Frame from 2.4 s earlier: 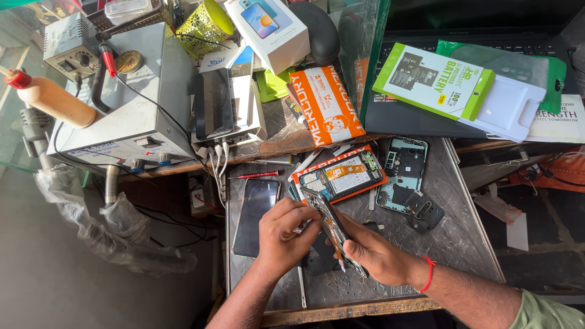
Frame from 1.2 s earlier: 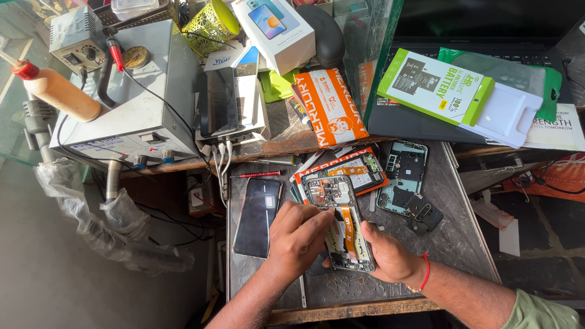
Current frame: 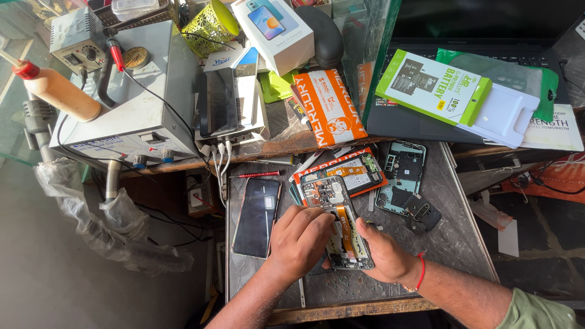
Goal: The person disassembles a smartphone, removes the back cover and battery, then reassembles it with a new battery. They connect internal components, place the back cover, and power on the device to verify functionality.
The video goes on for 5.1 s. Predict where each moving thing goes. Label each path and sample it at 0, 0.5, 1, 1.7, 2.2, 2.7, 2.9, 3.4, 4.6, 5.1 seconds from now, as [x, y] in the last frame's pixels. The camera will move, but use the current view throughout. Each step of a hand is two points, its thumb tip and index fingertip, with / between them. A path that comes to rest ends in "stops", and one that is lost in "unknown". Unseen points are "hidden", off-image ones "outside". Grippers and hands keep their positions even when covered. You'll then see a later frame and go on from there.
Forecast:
phone chassis with orange flex cable: [337, 222] [338, 225] [340, 219] [351, 203] [351, 206] stops
left hand: [325, 227]/[330, 214] [327, 223]/[327, 218] [324, 229]/[328, 225] [331, 248]/[339, 243] [343, 238]/[344, 208] [344, 241]/[346, 229] [345, 241]/[348, 229] [343, 241]/[345, 231] [341, 247]/[349, 233] [337, 247]/[346, 234]
right hand: [361, 218]/[325, 228] [361, 215]/[324, 230] [364, 207]/[326, 220] [383, 190]/[334, 193] [380, 196]/[336, 200] [376, 206]/[335, 210] [374, 205]/[332, 213] [375, 206]/[333, 213] [375, 202]/[333, 209] [377, 202]/[336, 207]

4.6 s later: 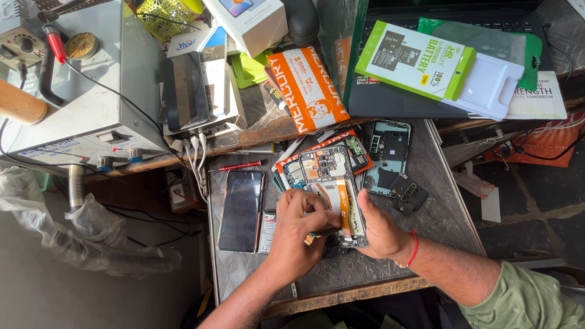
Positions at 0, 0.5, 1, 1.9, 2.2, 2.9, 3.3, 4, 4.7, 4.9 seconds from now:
phone chassis with orange flex cable: [335, 196] [335, 195] [343, 191] [357, 197] [358, 191] [354, 187] [359, 190] [353, 186] [340, 191] [337, 227]
left hand: [330, 235]/[338, 222] [327, 236]/[335, 223] [330, 244]/[340, 227] [341, 249]/[347, 241] [341, 251]/[350, 243] [350, 255]/[356, 249] [348, 258]/[357, 252] [358, 257]/[317, 186] [307, 213]/[306, 176] [313, 241]/[302, 173]
right hand: [364, 187]/[321, 197] [366, 187]/[323, 194] [378, 186]/[330, 187] [402, 195]/[330, 189] [404, 187]/[334, 182] [394, 174]/[334, 180] [401, 182]/[336, 189] [386, 190]/[331, 174] [367, 179]/[341, 171] [346, 193]/[319, 202]

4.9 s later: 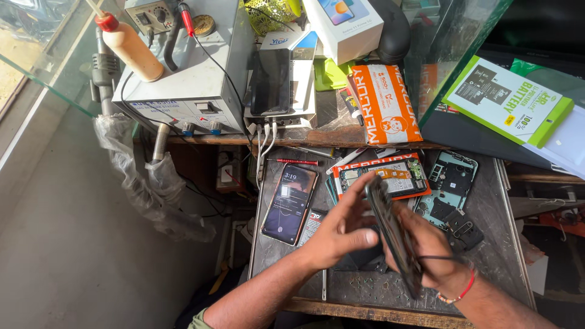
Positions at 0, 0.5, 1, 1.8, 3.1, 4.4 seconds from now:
phone chassis with orange flex cable: [393, 236] [388, 225] [383, 228] [384, 229] [386, 238] [391, 236]
left hand: [375, 239]/[372, 176] [364, 212]/[362, 193] [375, 215]/[347, 191] [377, 224]/[356, 197] [370, 222]/[365, 203] [372, 224]/[371, 209]
right hand: [406, 208]/[376, 210] [453, 208]/[370, 212] [418, 226]/[366, 221] [405, 256]/[369, 219] [414, 247]/[369, 224] [416, 250]/[375, 221]

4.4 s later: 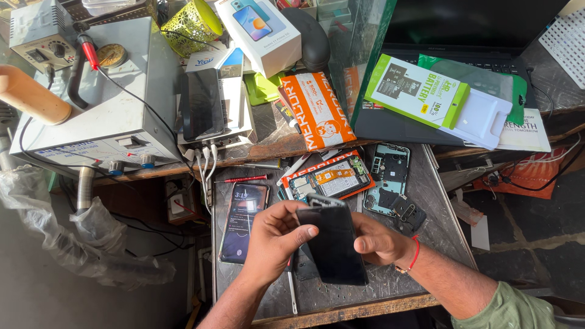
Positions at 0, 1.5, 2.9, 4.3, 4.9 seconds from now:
phone chassis with orange flex cable: [336, 236] [343, 225] [324, 223] [321, 218] [316, 220]
phone display panel with silver back: [332, 244] [341, 229] [337, 219] [348, 208] [355, 205]
left hand: [315, 229]/[312, 215] [327, 228]/[323, 219] [325, 228]/[316, 188] [317, 222]/[307, 185] [308, 215]/[298, 186]
right hand: [360, 244]/[322, 222] [361, 199]/[331, 200] [340, 243]/[330, 183] [366, 221]/[334, 207] [378, 209]/[340, 203]

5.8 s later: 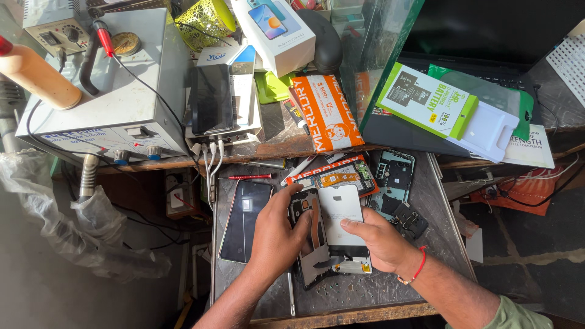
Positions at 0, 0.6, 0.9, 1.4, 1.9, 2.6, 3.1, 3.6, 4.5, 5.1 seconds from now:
phone chassis with orange flex cable: [310, 236] [310, 237] [309, 237] [308, 239] [307, 240] [321, 212] [320, 212] [320, 210] [344, 229] [338, 247]
phone display panel with silver back: [345, 228] [345, 229] [344, 228] [344, 229] [345, 228] [354, 215] [338, 212] [329, 211] [340, 229] [334, 251]
left hand: [309, 212]/[298, 184] [305, 213]/[296, 188] [304, 213]/[295, 191] [302, 213]/[294, 192] [301, 214]/[292, 192] [314, 222]/[305, 190] [317, 217]/[311, 185] [310, 202]/[321, 212] [328, 218]/[342, 219] [334, 233]/[344, 238]
right hand: [344, 223]/[328, 212] [342, 221]/[328, 214] [342, 221]/[329, 214] [342, 221]/[330, 213] [344, 220]/[332, 212] [358, 208]/[344, 194] [364, 205]/[349, 178] [356, 210]/[333, 186] [373, 237]/[326, 207] [360, 261]/[328, 216]

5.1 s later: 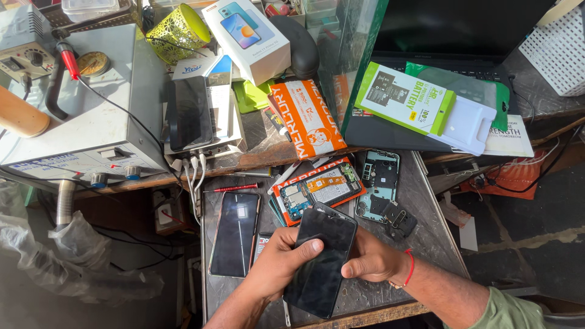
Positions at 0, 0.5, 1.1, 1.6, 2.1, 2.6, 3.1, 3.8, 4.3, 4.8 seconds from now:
phone chassis with orange flex cable: [324, 258] [332, 258] [332, 259] [332, 259] [333, 259] [339, 256] [339, 246] [344, 249] [346, 242] [345, 241]
phone display panel with silver back: [320, 261] [330, 264] [328, 264] [328, 263] [328, 263] [322, 260] [316, 254] [312, 255] [307, 255] [297, 243]
left hand: [318, 244]/[329, 248] [330, 249]/[335, 260] [329, 248]/[333, 260] [328, 246]/[334, 258] [325, 245]/[332, 256] [320, 240]/[329, 250] [310, 232]/[320, 238] [307, 227]/[321, 234] [302, 228]/[314, 233] [288, 218]/[308, 216]
right hand: [345, 271]/[314, 225] [372, 220]/[321, 204] [371, 219]/[321, 204] [372, 217]/[321, 202] [371, 215]/[322, 202] [372, 210]/[325, 200] [368, 229]/[323, 195] [372, 220]/[327, 195] [377, 213]/[330, 193] [374, 219]/[332, 190]

